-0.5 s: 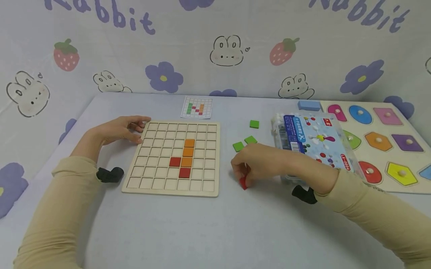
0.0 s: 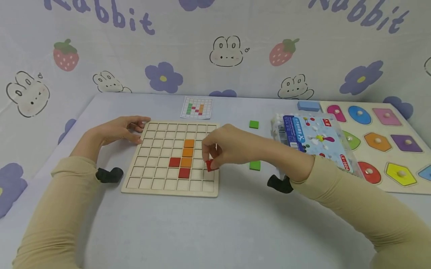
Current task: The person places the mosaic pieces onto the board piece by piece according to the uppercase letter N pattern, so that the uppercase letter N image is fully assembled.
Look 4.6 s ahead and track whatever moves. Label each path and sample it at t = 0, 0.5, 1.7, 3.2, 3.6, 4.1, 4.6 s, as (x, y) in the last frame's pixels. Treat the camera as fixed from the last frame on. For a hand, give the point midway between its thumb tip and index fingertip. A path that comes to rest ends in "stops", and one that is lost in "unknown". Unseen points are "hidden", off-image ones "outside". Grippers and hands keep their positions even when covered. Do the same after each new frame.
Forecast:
red square tile: (211, 165) (182, 143) (166, 144) (165, 152) stops
right hand: (214, 163) (188, 142) (175, 141) (176, 146) (186, 131) (217, 106) (241, 114)

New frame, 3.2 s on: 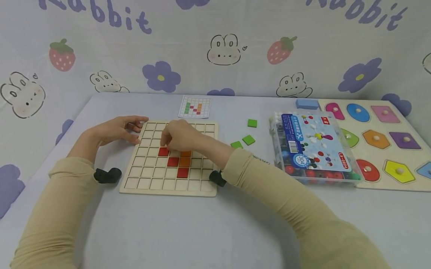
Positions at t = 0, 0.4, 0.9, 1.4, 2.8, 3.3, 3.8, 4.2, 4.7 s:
green square tile: (252, 123) (252, 123) (252, 123) (252, 123) (247, 122) (230, 118) (200, 125) (173, 128) (156, 135)
right hand: (175, 146) (184, 131) (215, 105) (239, 113) (247, 122) (231, 119) (204, 124) (179, 128) (166, 132)

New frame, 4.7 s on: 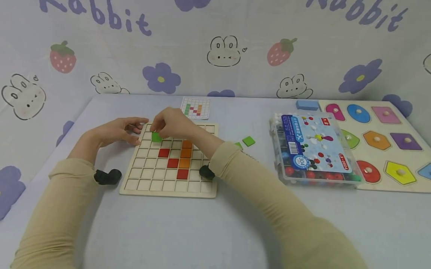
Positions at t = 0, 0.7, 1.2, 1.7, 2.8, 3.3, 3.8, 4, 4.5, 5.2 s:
right hand: (166, 134) (166, 136) (167, 137) (166, 140) (172, 124) (176, 128) (168, 142) (167, 143) (174, 136) (224, 138)

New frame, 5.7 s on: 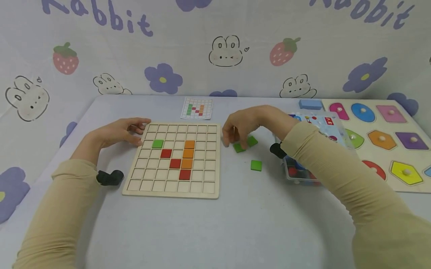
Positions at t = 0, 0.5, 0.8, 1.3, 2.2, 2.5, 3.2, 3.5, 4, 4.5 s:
green square tile: (239, 147) (238, 147) (237, 147) (209, 136) (153, 146) (152, 149) (155, 152) stops
right hand: (238, 146) (239, 148) (239, 147) (210, 137) (162, 143) (161, 146) (164, 148) (164, 150) (162, 155) (161, 150)

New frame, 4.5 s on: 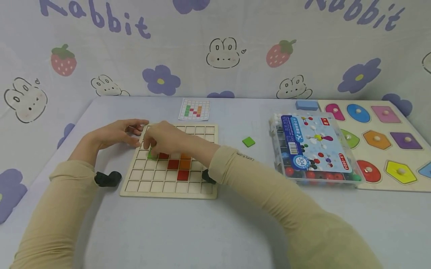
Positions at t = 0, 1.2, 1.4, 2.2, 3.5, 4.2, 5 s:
green square tile: (249, 142) (249, 142) (249, 142) (249, 142) (243, 144) (240, 142) (233, 140)
right hand: (159, 151) (234, 130) (240, 133) (245, 140) (245, 143) (243, 140) (237, 141)

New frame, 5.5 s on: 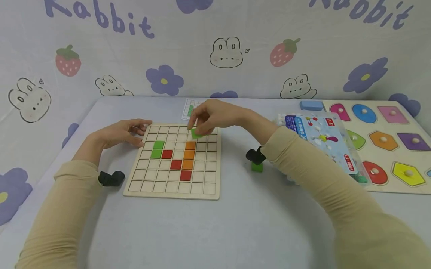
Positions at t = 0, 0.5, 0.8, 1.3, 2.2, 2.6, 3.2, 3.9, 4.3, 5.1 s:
green square tile: (197, 133) (157, 153) (152, 160) (153, 163) stops
right hand: (200, 133) (166, 150) (161, 155) (162, 157) (176, 137) (212, 137) (236, 143) (251, 152) (256, 160) (258, 164)

